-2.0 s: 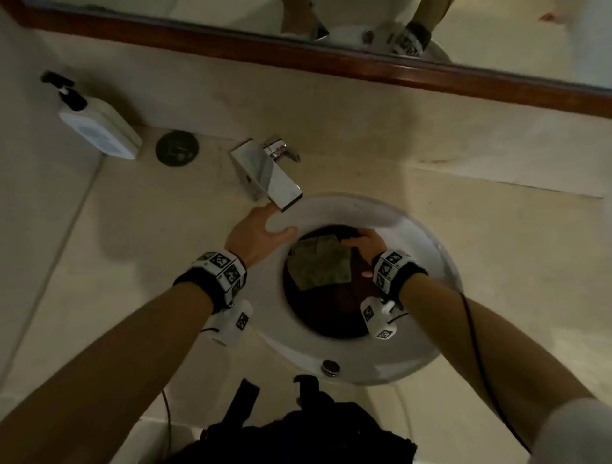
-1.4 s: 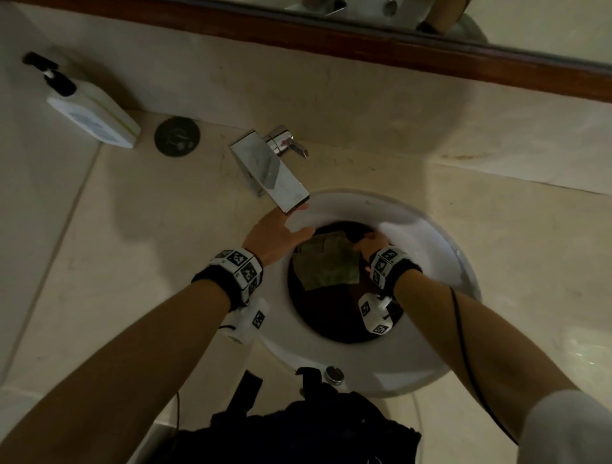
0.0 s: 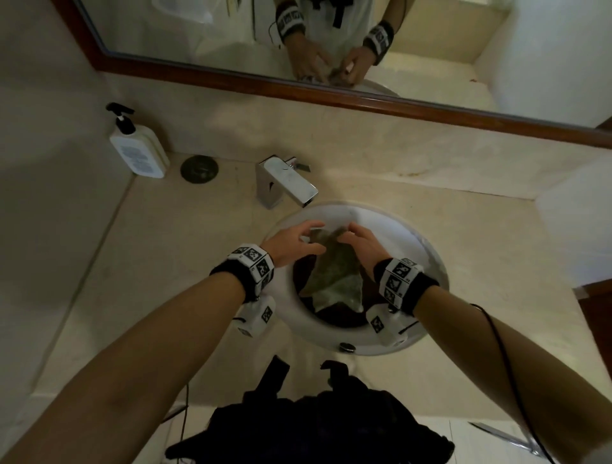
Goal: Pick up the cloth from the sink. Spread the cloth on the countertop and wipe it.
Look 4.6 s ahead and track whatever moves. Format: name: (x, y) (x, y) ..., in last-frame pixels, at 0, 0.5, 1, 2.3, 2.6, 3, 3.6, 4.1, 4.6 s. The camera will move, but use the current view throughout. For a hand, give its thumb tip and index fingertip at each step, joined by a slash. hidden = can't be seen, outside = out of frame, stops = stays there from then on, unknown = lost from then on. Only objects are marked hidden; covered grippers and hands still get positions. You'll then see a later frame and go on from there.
grey-green cloth: (333, 275) (314, 268) (263, 248) (174, 155) (161, 136) (153, 127) (153, 130) (155, 130) (158, 135)
left hand: (327, 251)/(326, 226) (301, 240)/(307, 242) (263, 208)/(267, 211) (137, 143)/(119, 105) (137, 143)/(118, 98) (130, 146)/(121, 100) stops
right hand: (335, 235)/(332, 235) (326, 226)/(323, 227) (277, 243)/(273, 240) (178, 138)/(165, 138) (170, 95)/(157, 111) (168, 92)/(145, 105) (169, 98)/(141, 110) (169, 97)/(142, 112) (171, 100)/(149, 117)

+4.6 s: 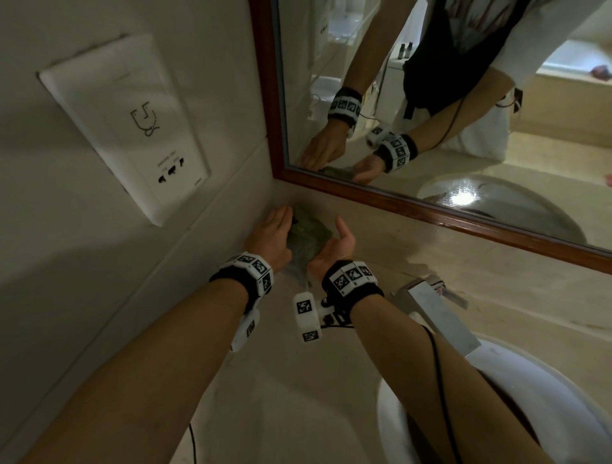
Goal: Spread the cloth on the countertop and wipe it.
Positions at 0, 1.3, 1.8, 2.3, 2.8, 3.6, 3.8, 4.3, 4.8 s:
grey-green cloth: (307, 239) (342, 375) (347, 355) (321, 333) (323, 345) (314, 316) (313, 303) (314, 323) (314, 338)
left hand: (282, 244)/(286, 207) (325, 327)/(353, 324) (322, 298)/(327, 294) (282, 305)/(287, 305) (318, 352)/(324, 320) (315, 318)/(313, 294) (312, 303)/(311, 281) (313, 327)/(313, 299) (311, 351)/(308, 321)
right hand: (333, 215)/(304, 222) (347, 366)/(332, 343) (356, 361)/(334, 334) (354, 343)/(342, 334) (338, 364)/(334, 334) (319, 329)/(325, 313) (318, 311)/(325, 300) (318, 338)/(326, 313) (325, 370)/(316, 337)

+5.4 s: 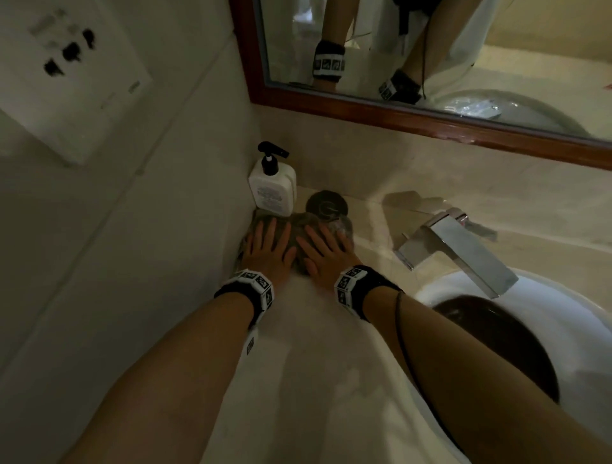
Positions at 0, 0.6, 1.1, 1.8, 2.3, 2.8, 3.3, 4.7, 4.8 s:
grey-green cloth: (297, 239) (343, 267) (351, 226) (359, 279) (371, 299) (377, 264) (341, 346) (291, 307) (291, 318)
left hand: (293, 249)/(286, 223) (343, 276)/(339, 246) (351, 237)/(350, 211) (355, 289)/(352, 259) (376, 317)/(370, 281) (377, 276)/(380, 247) (339, 354)/(333, 319) (285, 320)/(278, 289) (286, 331)/(278, 298)
right hand: (304, 261)/(299, 241) (349, 290)/(355, 274) (352, 243)/(360, 235) (367, 305)/(368, 274) (383, 325)/(385, 288) (382, 293)/(385, 268) (356, 386)/(356, 342) (295, 327)/(297, 292) (295, 344)/(298, 303)

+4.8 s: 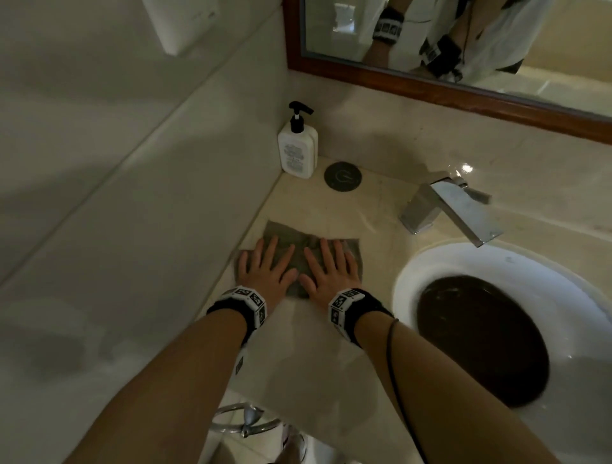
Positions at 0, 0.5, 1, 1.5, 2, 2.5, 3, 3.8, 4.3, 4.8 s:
grey-green cloth: (299, 258) (306, 220) (314, 210) (348, 271) (363, 240) (367, 231) (349, 307) (355, 256) (349, 262) (315, 332)
left hand: (293, 269)/(290, 242) (300, 224)/(294, 201) (312, 216)/(311, 195) (344, 282)/(343, 255) (359, 249)/(362, 226) (361, 239)/(366, 217) (347, 319)/(347, 288) (352, 265)/(357, 240) (342, 274)/(347, 248) (308, 345)/(308, 311)
right hand: (300, 274)/(307, 248) (305, 231)/(312, 210) (314, 221)/(320, 212) (350, 287)/(357, 258) (365, 252)/(372, 232) (365, 244)/(376, 226) (358, 337)/(365, 298) (353, 276)/(366, 250) (351, 284)/(361, 259) (322, 352)/(327, 318)

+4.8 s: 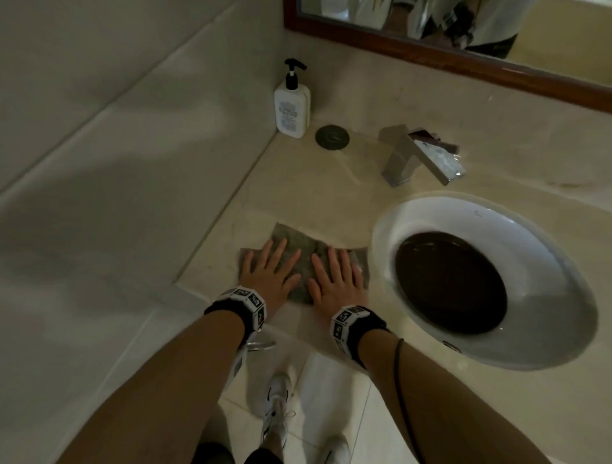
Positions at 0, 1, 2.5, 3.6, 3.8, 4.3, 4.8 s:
grey-green cloth: (304, 263) (293, 189) (341, 226) (273, 233) (278, 211) (261, 236) (268, 297)
left hand: (298, 274)/(298, 246) (287, 197)/(291, 177) (339, 233)/(346, 209) (267, 243)/(270, 220) (272, 219)/(277, 197) (256, 246)/(258, 221) (267, 306)/(263, 277)
right hand: (310, 278)/(316, 252) (292, 202)/(301, 184) (341, 246)/(357, 226) (272, 254)/(278, 230) (274, 230)/(281, 207) (260, 255)/(264, 230) (271, 324)/(272, 288)

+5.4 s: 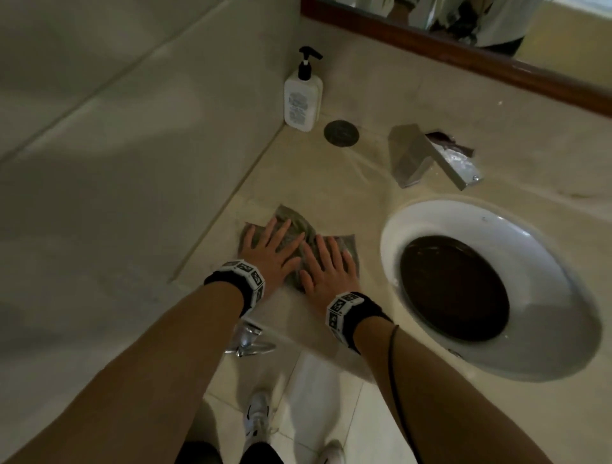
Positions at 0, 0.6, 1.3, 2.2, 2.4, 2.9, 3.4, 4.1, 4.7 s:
grey-green cloth: (302, 248) (319, 238) (349, 329) (347, 241) (347, 261) (366, 334) (371, 294) (384, 299) (476, 403)
left hand: (299, 257)/(302, 231) (315, 249)/(319, 225) (341, 337)/(341, 303) (347, 248)/(352, 224) (346, 268)/(350, 243) (362, 337)/(359, 304) (369, 299)/(373, 271) (383, 306)/(388, 277) (468, 409)/(467, 370)
right hand: (302, 271)/(304, 242) (319, 260)/(326, 235) (358, 363)/(357, 321) (348, 263)/(361, 240) (348, 284)/(360, 259) (372, 361)/(379, 325) (370, 320)/(381, 292) (383, 328)/(396, 299) (495, 443)/(491, 401)

